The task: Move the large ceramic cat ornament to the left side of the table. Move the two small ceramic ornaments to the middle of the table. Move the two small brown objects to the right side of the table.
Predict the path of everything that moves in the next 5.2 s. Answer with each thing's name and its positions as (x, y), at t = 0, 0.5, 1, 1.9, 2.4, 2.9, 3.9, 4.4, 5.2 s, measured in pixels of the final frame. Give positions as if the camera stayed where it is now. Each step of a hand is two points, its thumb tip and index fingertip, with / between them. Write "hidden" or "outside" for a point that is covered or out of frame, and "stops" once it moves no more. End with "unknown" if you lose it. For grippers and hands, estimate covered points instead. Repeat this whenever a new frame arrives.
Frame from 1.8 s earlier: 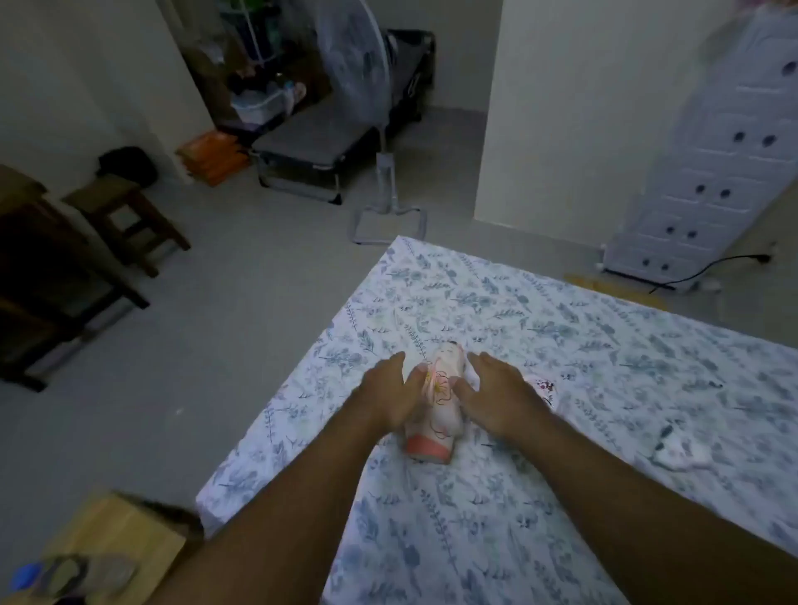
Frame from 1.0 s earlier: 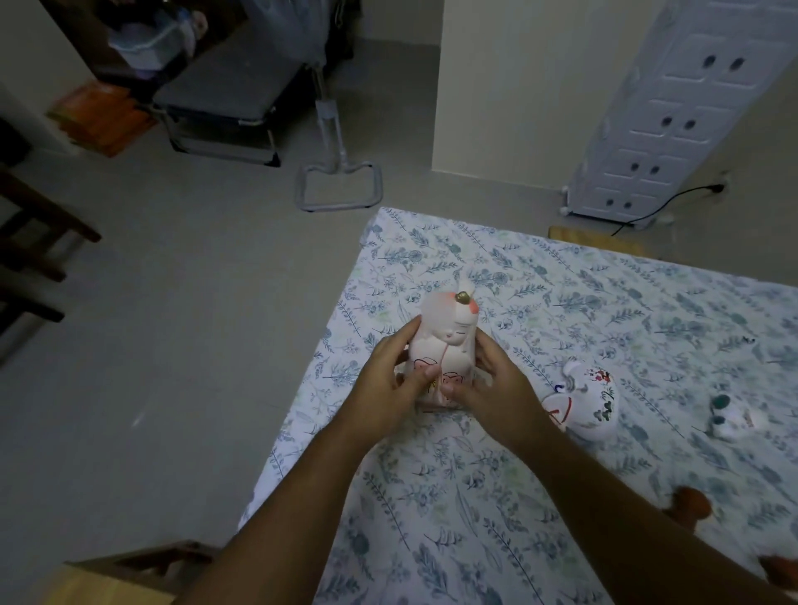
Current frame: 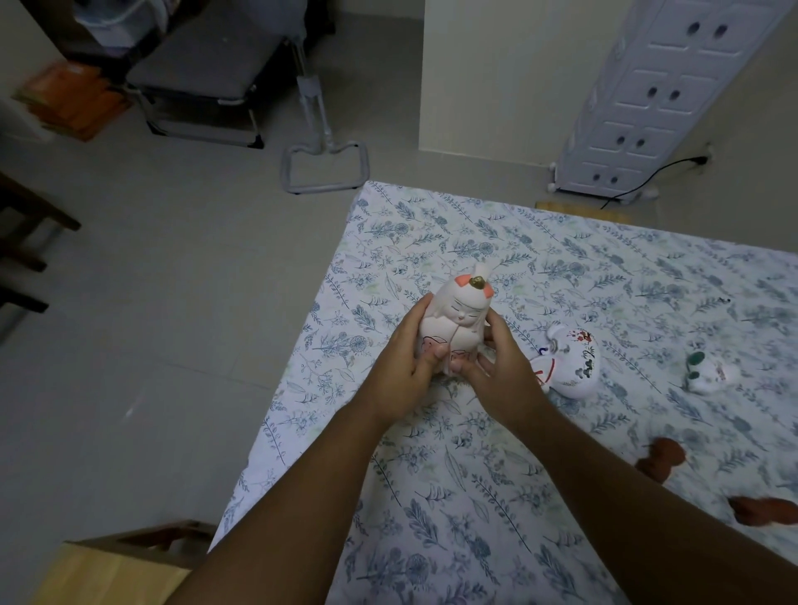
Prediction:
white ceramic ornament with red and blue markings: (569, 363) (569, 363) (569, 363) (580, 358) (603, 360) (576, 375) (558, 369) stops
tiny white and green ceramic ornament: (711, 373) (711, 373) (711, 373) (705, 369) (676, 365) (633, 395) (647, 394) stops
small brown figurine: (661, 459) (661, 459) (661, 459) (661, 459) (661, 459) (661, 459) (677, 452) (700, 458) (726, 410)
small brown figurine: (763, 510) (763, 510) (763, 510) (763, 510) (763, 510) (763, 510) (763, 510) (769, 509) (792, 424)
left hand: (446, 340)/(436, 299) (489, 362)/(448, 310) (667, 489)/(616, 424) (599, 362)/(564, 358) (609, 388)/(586, 348) (573, 392)/(571, 353) (696, 460)/(675, 434) (725, 471)/(712, 452) (746, 429)/(744, 409)
right hand: (458, 369)/(467, 314) (531, 370)/(542, 326) (725, 485)/(719, 434) (715, 349)/(731, 356) (661, 386)/(688, 353) (628, 420)/(627, 392) (770, 474)/(778, 460) (771, 498)/(774, 478) (776, 443)/(792, 419)

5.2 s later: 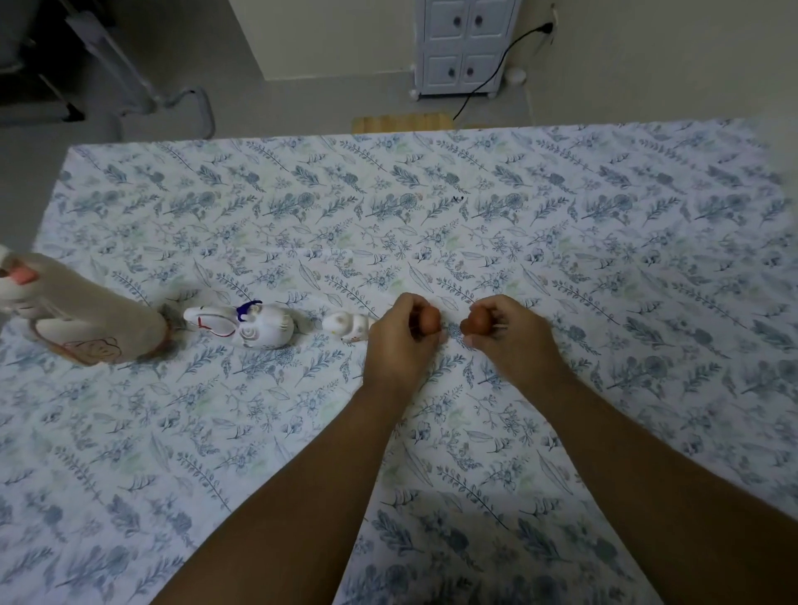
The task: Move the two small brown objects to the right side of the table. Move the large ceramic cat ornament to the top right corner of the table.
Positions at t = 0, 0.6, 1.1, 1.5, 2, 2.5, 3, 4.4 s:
large ceramic cat ornament: (77, 313) (77, 313) (77, 313) (77, 313) (77, 313) (77, 313) (107, 305) (763, 189)
small brown figurine: (478, 322) (478, 330) (470, 329) (476, 326) (438, 334) stops
left hand: (439, 337)/(429, 319) (443, 339)/(433, 322) (443, 339)/(434, 322) (443, 339)/(433, 307) (398, 345)/(373, 303) (68, 375)/(21, 332) (30, 341)/(14, 289) outside
right hand: (467, 343)/(472, 317) (461, 349)/(471, 312) (464, 348)/(462, 325) (469, 345)/(470, 332) (425, 340)/(436, 293) (115, 378)/(135, 304) (51, 353)/(59, 300) outside

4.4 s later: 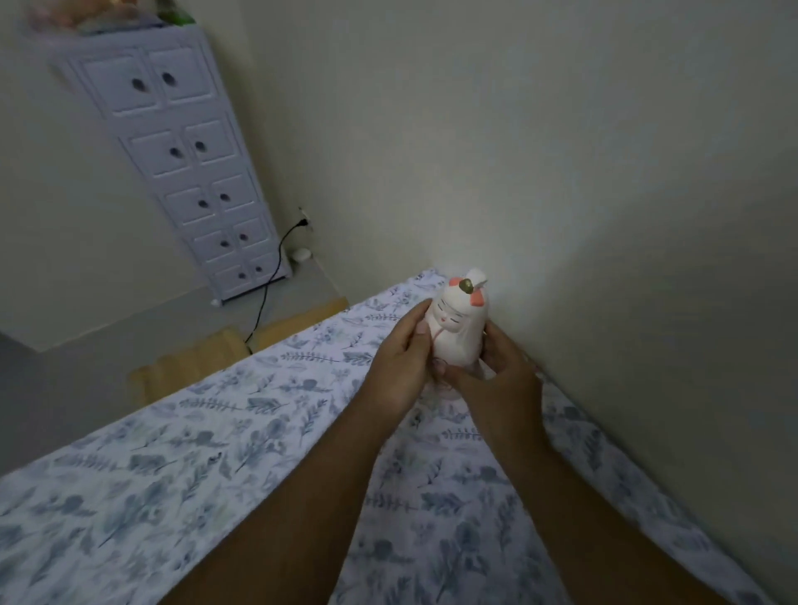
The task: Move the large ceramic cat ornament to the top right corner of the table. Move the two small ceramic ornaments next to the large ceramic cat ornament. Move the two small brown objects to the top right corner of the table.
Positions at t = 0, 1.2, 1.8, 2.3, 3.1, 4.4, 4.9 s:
large ceramic cat ornament: (456, 324) (469, 301) stops
white ceramic ornament with red and blue markings: outside outside outside outside (412, 458) (507, 381) (507, 381)
tiny white and green ceramic ornament: outside outside outside outside (474, 471) (540, 433) (540, 429)
left hand: (422, 320)/(440, 298) (355, 360)/(351, 333) outside outside (432, 484)/(412, 445) (515, 407)/(498, 374) (494, 434)/(457, 389)
right hand: (430, 367)/(462, 320) (408, 365)/(429, 332) outside outside (458, 488)/(475, 451) (522, 443)/(544, 411) (515, 448)/(545, 407)

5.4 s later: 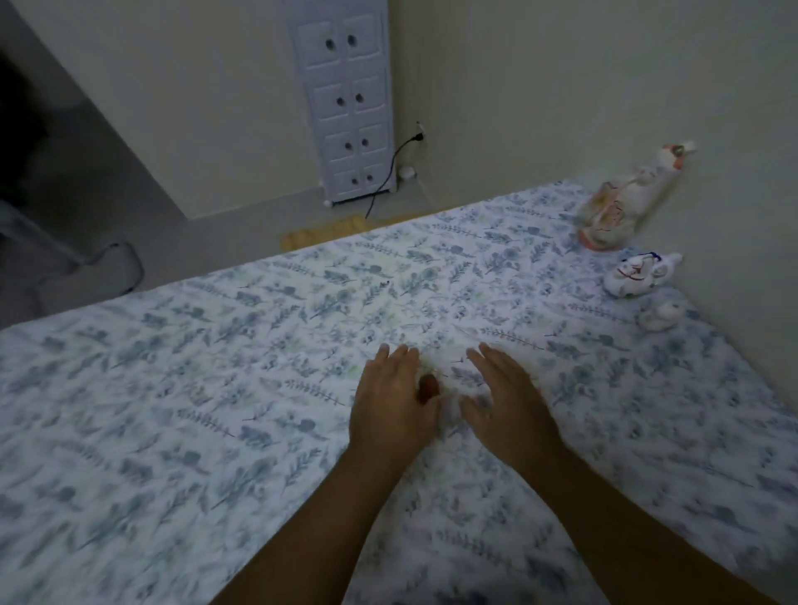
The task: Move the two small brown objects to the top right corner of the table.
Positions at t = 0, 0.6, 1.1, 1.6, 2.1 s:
small brown figurine: (428, 388) (455, 387) (674, 352) (691, 358) (691, 361)
small brown figurine: (460, 390) (514, 391) (751, 371) (756, 376) (762, 385)
left hand: (438, 390)/(411, 347) (458, 404)/(456, 388) (696, 355)/(708, 338) (714, 365)/(719, 345) (723, 374)/(718, 343)
right hand: (461, 397)/(469, 350) (494, 405)/(508, 382) (714, 378)/(734, 372) (720, 377)/(735, 374) (719, 389)/(744, 377)

